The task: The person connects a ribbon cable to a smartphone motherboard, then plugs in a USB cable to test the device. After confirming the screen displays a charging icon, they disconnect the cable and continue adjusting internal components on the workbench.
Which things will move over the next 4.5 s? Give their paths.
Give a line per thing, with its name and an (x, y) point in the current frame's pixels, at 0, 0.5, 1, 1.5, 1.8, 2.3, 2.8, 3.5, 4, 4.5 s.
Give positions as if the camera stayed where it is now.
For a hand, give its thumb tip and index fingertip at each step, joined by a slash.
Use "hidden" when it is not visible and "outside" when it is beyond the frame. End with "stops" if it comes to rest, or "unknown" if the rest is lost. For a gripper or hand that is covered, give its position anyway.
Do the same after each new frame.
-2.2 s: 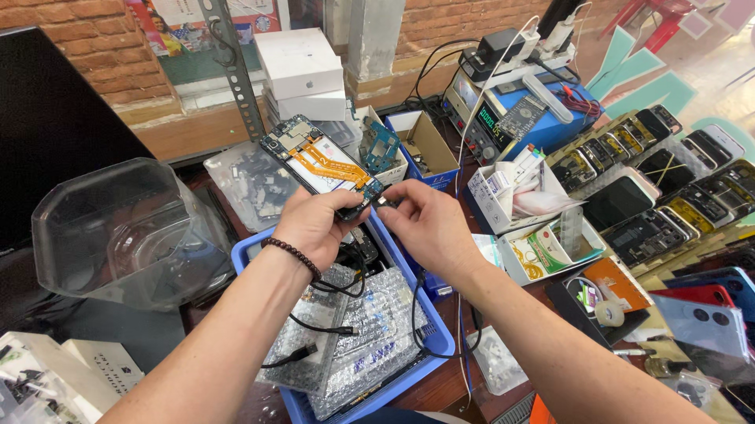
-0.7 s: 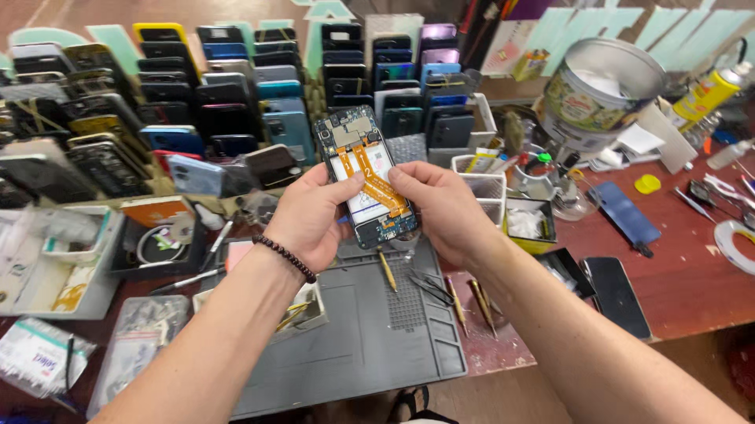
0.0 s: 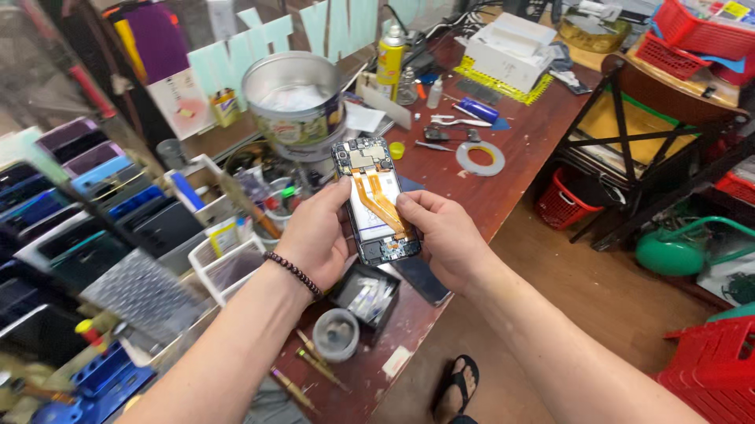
opened smartphone with orange ribbon cables: (375, 200) (504, 157) (532, 98) (517, 53) (489, 59) (468, 82) (475, 83) stops
large white phone battery: (376, 204) (505, 159) (532, 101) (518, 55) (491, 60) (470, 84) (477, 85) stops
left hand: (344, 179)/(369, 181) (484, 136)/(501, 142) (516, 82)/(531, 88) (502, 42)/(510, 47) (476, 50)/(481, 54) (456, 75)/(452, 84) (467, 85)/(451, 86) (474, 92)/(454, 83) stops
right hand: (401, 196)/(390, 204) (526, 154)/(512, 162) (550, 97)/(537, 104) (525, 33)/(521, 15) (495, 32)/(485, 16) (469, 61)/(455, 52) stops

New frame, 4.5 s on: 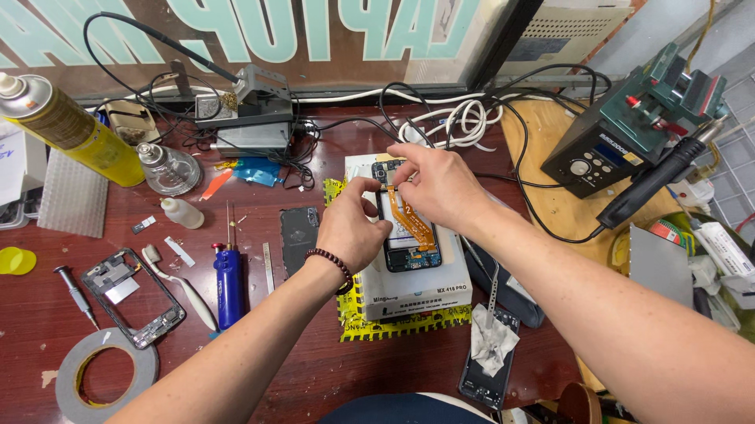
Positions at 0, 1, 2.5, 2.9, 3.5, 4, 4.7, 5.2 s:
opened smartphone with orange ribbon cables: (406, 216) (402, 213) (391, 207) (392, 204) (390, 203) stops
thin metal pry tool: (268, 267) (268, 279) (418, 218) (407, 240) (408, 259) (400, 254) (417, 254) (458, 197)
large white phone battery: (406, 219) (402, 218) (390, 205) stops
left hand: (385, 226)/(375, 188) (270, 261)/(253, 249) (371, 227)/(361, 202) (373, 244)/(364, 195) (370, 242)/(363, 194) (370, 240)/(363, 193) (368, 226)/(357, 207) (364, 230)/(352, 208)
right hand: (407, 184)/(392, 149) (399, 171)/(394, 146) (404, 223)/(394, 218) (406, 234)/(399, 228) (405, 268)/(397, 256) (406, 266)/(391, 253) (400, 244)/(394, 236) (434, 190)/(418, 184)

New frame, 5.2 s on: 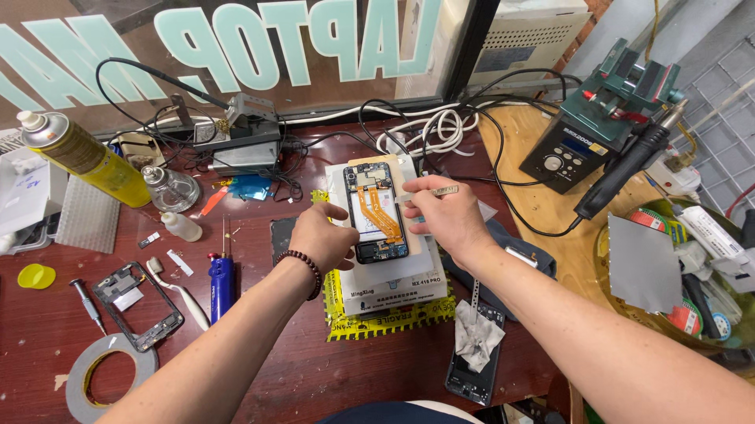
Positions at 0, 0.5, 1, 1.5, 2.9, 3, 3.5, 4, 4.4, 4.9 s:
thin metal pry tool: (427, 194) (425, 190) (410, 169) (417, 165) (411, 166) (413, 166) (410, 163) (406, 162) (405, 164) (392, 158)
left hand: (354, 238)/(344, 219) (362, 232)/(348, 209) (368, 234)/(356, 209) (387, 232)/(352, 211) (373, 248)/(371, 197) stops
right hand: (417, 195)/(403, 191) (412, 191)/(404, 193) (405, 183)/(405, 194) (405, 174)/(413, 179) (406, 174)/(404, 173) (406, 175)/(404, 173) (401, 172)/(402, 173) (400, 171)/(405, 177) (400, 177)/(402, 176) (391, 175)/(400, 177)

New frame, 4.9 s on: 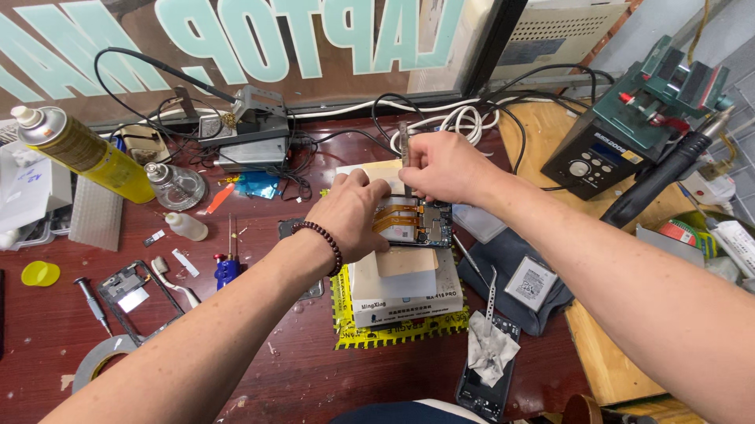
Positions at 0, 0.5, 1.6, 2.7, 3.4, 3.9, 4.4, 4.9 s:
thin metal pry tool: (406, 155) (430, 155) (442, 163) (440, 185) (425, 186) (499, 135) (318, 212) (273, 305)
large white phone battery: (398, 220) (399, 219) (404, 221) (399, 216) (391, 216) (409, 157) (237, 168) (185, 190)
left hand: (381, 251)/(385, 195) (380, 250)/(388, 195) (379, 244)/(388, 193) (380, 253)/(383, 193) (401, 246)/(379, 184) (356, 126)/(389, 153) (209, 172)/(245, 147) (183, 216)/(196, 179)
right hand: (404, 174)/(414, 176) (418, 168)/(419, 172) (418, 168)/(423, 165) (427, 212)/(419, 194) (414, 215)/(412, 200) (449, 157)/(444, 139) (329, 208)/(319, 209) (330, 302)/(336, 290)

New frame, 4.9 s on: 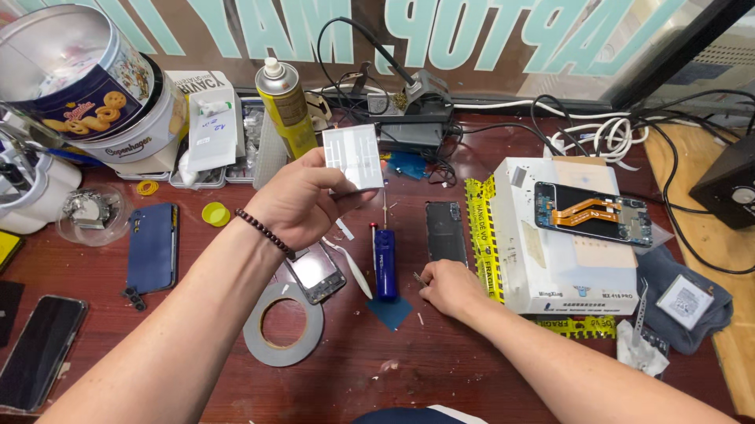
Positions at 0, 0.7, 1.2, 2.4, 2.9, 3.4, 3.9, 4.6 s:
thin metal pry tool: (420, 280) (435, 292) stops
large white phone battery: (353, 159) (343, 193) (361, 180) (427, 178) stops
blue protective film: (407, 165) (408, 166) (417, 101) (428, 160) stops
left hand: (350, 182)/(361, 150) (322, 173)/(347, 177) (331, 144)/(374, 156) (369, 115)/(436, 159) (371, 115)/(439, 161) (373, 115)/(439, 161) (393, 139)/(437, 162) (409, 165)/(436, 172)
right hand: (422, 292)/(427, 282) (424, 192)/(430, 175) (454, 115)/(449, 109) (447, 141)/(446, 132) (442, 146)/(443, 138) (442, 149)/(443, 141) stops

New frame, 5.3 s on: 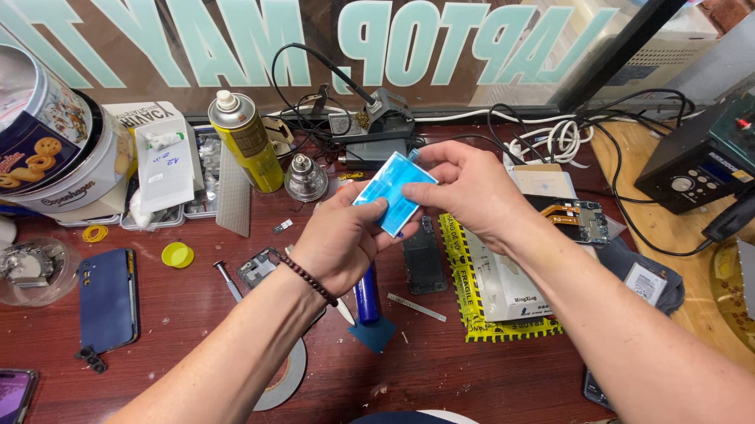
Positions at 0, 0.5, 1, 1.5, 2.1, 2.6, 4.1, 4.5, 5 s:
opened smartphone with orange ribbon cables: (560, 220) (560, 220) (560, 220) (560, 220) (560, 220) (560, 220) (600, 201) (580, 204) (594, 206)
large white phone battery: (395, 194) (392, 212) (386, 216) (304, 224) (212, 301) hidden (212, 315) stops
blue protective film: (395, 193) (390, 213) (385, 217) (309, 220) hidden hidden hidden hidden hidden
small white battery with QR label: (643, 284) (643, 284) (643, 284) (643, 284) (643, 284) (643, 284) (598, 282) (598, 280) (594, 183)
left hand: (383, 198)/(394, 186) (386, 193)/(387, 202) (374, 182)/(381, 192) (302, 226)/(305, 212) (227, 301)/(202, 288) (416, 220)/(412, 219) (470, 220)/(463, 217) (468, 237)/(449, 236) (491, 200)/(480, 192)
right hand: (410, 186)/(414, 161) (406, 185)/(403, 190) (398, 187)/(402, 193) (338, 197)/(333, 196) (358, 211)/(351, 210) (513, 227)/(506, 228) (573, 269)/(607, 263) (585, 276)/(604, 268) (588, 186)/(580, 183)

